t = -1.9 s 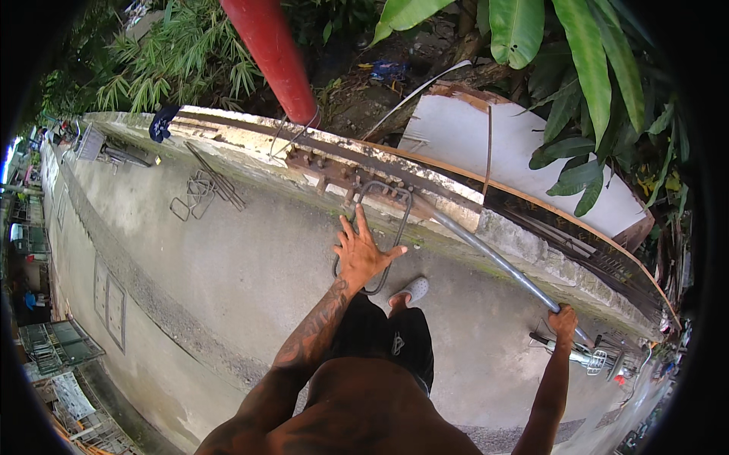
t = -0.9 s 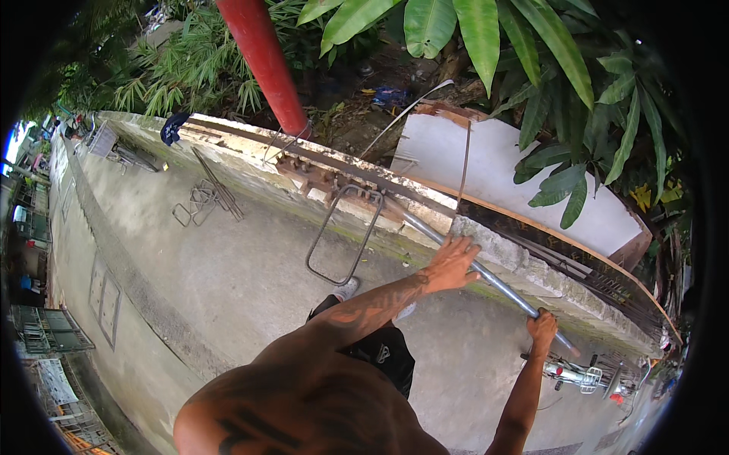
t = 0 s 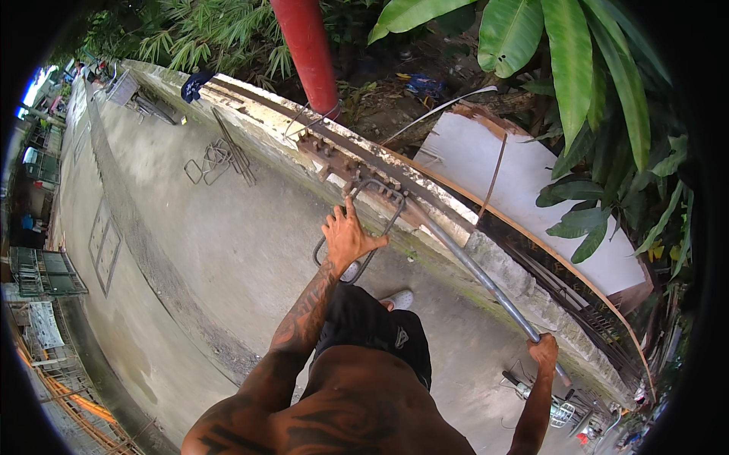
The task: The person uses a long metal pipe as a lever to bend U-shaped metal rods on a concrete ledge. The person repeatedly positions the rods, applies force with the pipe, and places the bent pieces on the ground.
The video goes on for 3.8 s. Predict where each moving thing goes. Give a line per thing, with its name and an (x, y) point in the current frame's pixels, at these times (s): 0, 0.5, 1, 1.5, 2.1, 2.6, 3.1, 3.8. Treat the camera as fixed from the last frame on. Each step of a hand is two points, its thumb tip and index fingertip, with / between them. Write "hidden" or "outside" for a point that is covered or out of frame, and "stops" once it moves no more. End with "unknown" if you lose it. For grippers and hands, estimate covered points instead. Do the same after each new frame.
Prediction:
long metal pipe: (492, 289) (499, 296) (496, 298) (411, 346) (326, 357) (311, 357) (322, 325) (283, 388)
rectangular bent rebar loop: (360, 230) (362, 229) (362, 229) (378, 221) (381, 232) (383, 233) (381, 217) (394, 198)
left hand: (385, 242)/(343, 197) (467, 272)/(470, 231) (489, 331)/(505, 302) (398, 347)/(403, 339) (340, 334)/(344, 331) (338, 319)/(345, 320) (318, 320)/(323, 319) (346, 270)/(357, 248)
right hand: (532, 340)/(537, 340) (530, 348)/(540, 344) (528, 350)/(539, 346) (399, 408)/(400, 413) (292, 386)/(294, 394) (283, 374)/(286, 382) (275, 373)/(282, 379) (239, 402)/(234, 407)

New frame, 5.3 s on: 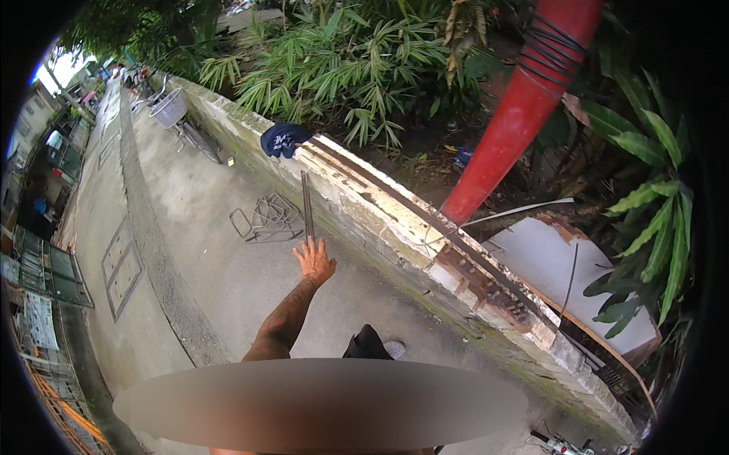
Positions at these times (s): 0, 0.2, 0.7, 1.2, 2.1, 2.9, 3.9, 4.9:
long metal pipe: hidden hidden hidden hidden hidden (298, 374) (336, 419) (452, 414)
rectangular bent rebar loop: (271, 231) (265, 245) stops
thin steel rebar rod: hidden hidden hidden (308, 216) (274, 227) (420, 244) (430, 243) (445, 277)
left hand: (332, 255)/(317, 240) (351, 291)/(348, 299) (302, 353)/(305, 360) (300, 203)/(298, 197) (258, 211)/(257, 213) (341, 111)/(351, 121) (336, 155)/(350, 164) (409, 238)/(418, 233)

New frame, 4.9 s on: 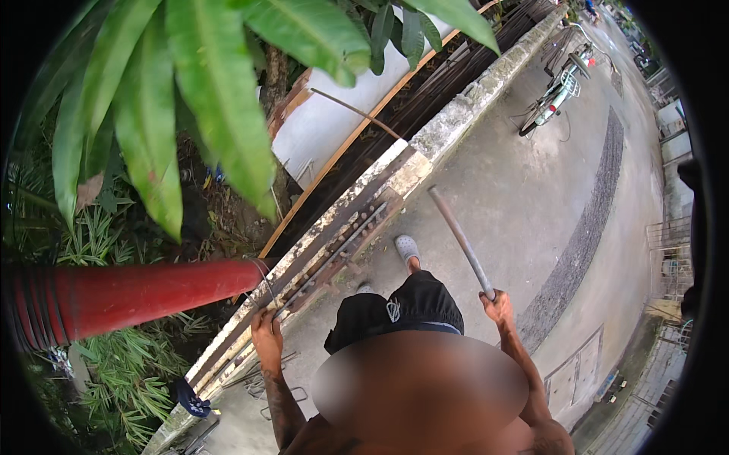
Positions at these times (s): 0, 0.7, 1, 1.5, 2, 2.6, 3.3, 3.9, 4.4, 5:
long metal pipe: (480, 273) (496, 186) (487, 160) (478, 137) (472, 134) (480, 158) (469, 145) (511, 213) (477, 335) (463, 359)
thin steel rebar rod: (325, 265) (320, 270) (321, 272) (321, 273) (322, 275) (329, 265) (327, 250) (334, 266) (316, 275) (324, 283)
left hand: (277, 321)/(273, 310) (271, 320)/(273, 310) (271, 324)/(272, 311) (271, 324)/(273, 316) (273, 325)/(273, 315) (283, 293)/(278, 284) (468, 162)/(455, 158) (524, 228)/(521, 221) (472, 328)/(473, 325) (451, 336)/(455, 331)
right hand: (482, 294)/(489, 301) (503, 190)/(504, 186) (493, 165)/(493, 159) (486, 143)/(483, 133) (469, 143)/(468, 132) (485, 151)/(486, 146) (515, 131)/(519, 119) (559, 234)/(565, 231) (492, 391)/(505, 390) (475, 411)/(484, 411)

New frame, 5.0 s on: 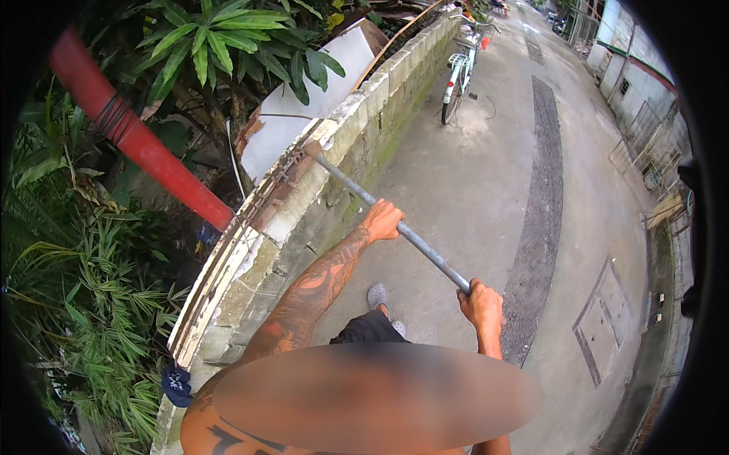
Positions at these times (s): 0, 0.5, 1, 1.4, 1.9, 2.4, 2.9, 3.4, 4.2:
long metal pipe: (412, 237) (398, 232) (441, 270) (449, 222) (431, 191) (413, 165) (410, 163) (432, 142) (410, 104)
thin steel rebar rod: (271, 193) (266, 192) (279, 224) (289, 236) (221, 211) (208, 339) (253, 353) (263, 286) (328, 194)
left hand: (395, 227)/(397, 222) (395, 238)/(396, 232) (247, 233)/(242, 230) (249, 243)/(245, 239) (208, 199)/(204, 198) (130, 163)/(166, 164) (181, 221)/(214, 211) (224, 171)/(242, 166) (308, 151)/(318, 150)
right hand: (461, 294)/(473, 293) (422, 268)/(437, 266) (467, 317)/(478, 320) (444, 239)/(453, 251) (437, 208)/(448, 215) (428, 166)/(439, 166) (427, 161)/(434, 160) (444, 141)/(450, 134) (420, 100)/(427, 89)

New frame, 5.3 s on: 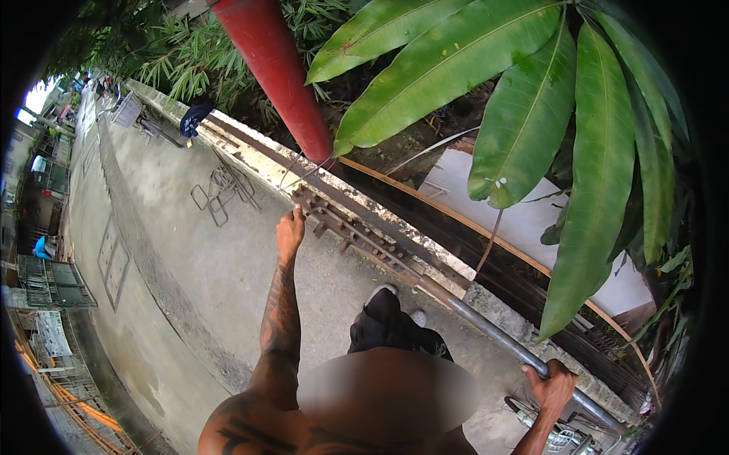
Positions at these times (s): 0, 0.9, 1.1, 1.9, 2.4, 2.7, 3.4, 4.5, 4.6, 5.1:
long metal pipe: (526, 356) (525, 353) (523, 352) (489, 331) (491, 339) (495, 345) (493, 328) (314, 369) (310, 373) (296, 363)
thin steel rebar rod: (367, 239) (368, 244) (367, 244) (363, 242) (368, 244) (364, 242) (372, 236) (340, 243) (338, 249) (333, 256)
left hand: (296, 206)/(297, 219) (312, 211)/(306, 214) (313, 212)/(305, 216) (317, 210)/(307, 222) (319, 209)/(310, 217) (321, 207)/(312, 216) (351, 234)/(346, 230) (311, 366)/(314, 367) (312, 365)/(314, 366) (300, 356)/(302, 357)
right hand: (524, 368)/(548, 374) (521, 357)/(537, 357) (512, 354)/(525, 354) (484, 336)/(497, 341) (500, 356)/(515, 355) (525, 375)/(536, 374) (526, 365)/(533, 365) (258, 400)/(260, 410) (256, 404)/(258, 412) (236, 395)/(234, 401)

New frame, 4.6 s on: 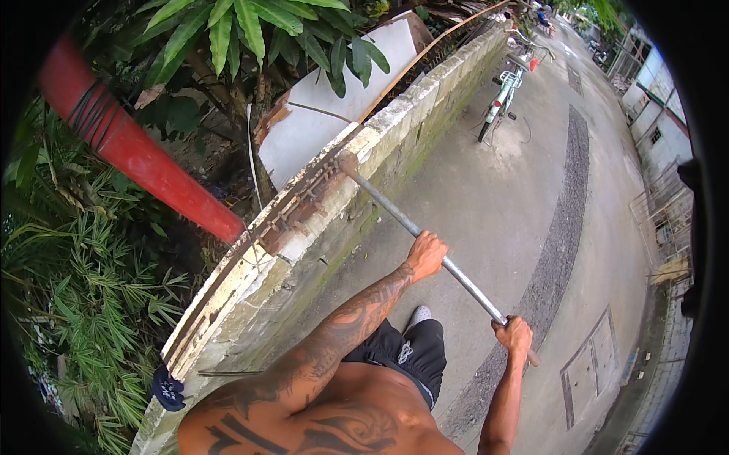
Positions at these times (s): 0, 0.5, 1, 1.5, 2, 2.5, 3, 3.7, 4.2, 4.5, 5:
long metal pipe: (445, 262) (435, 269) (456, 320) (445, 250) (463, 229) outside (500, 252) (504, 125) (431, 174) (400, 152) (399, 114)
thin steel rebar rod: (314, 191) (318, 185) (336, 160) (336, 160) (307, 187) (305, 192) (323, 179) (306, 160) (326, 116) (308, 131) (318, 187)
left hand: (436, 257)/(436, 255) (426, 265)/(427, 262) (476, 334)/(475, 333) (438, 251)/(438, 247) (297, 236)/(301, 239) (263, 232)/(272, 231) (278, 192)/(285, 202) (284, 155)/(268, 179) (309, 168)/(319, 194) (320, 182)/(325, 202) (340, 225)/(362, 232)
right hand: (494, 323)/(505, 324) (487, 342)/(497, 345) (515, 391)/(521, 393) (509, 309)/(514, 308) (570, 290)/(578, 279) outside (553, 286)/(558, 284) (560, 122)/(554, 108) (506, 167)/(512, 161) (455, 132)/(463, 127) (426, 77)/(422, 69)

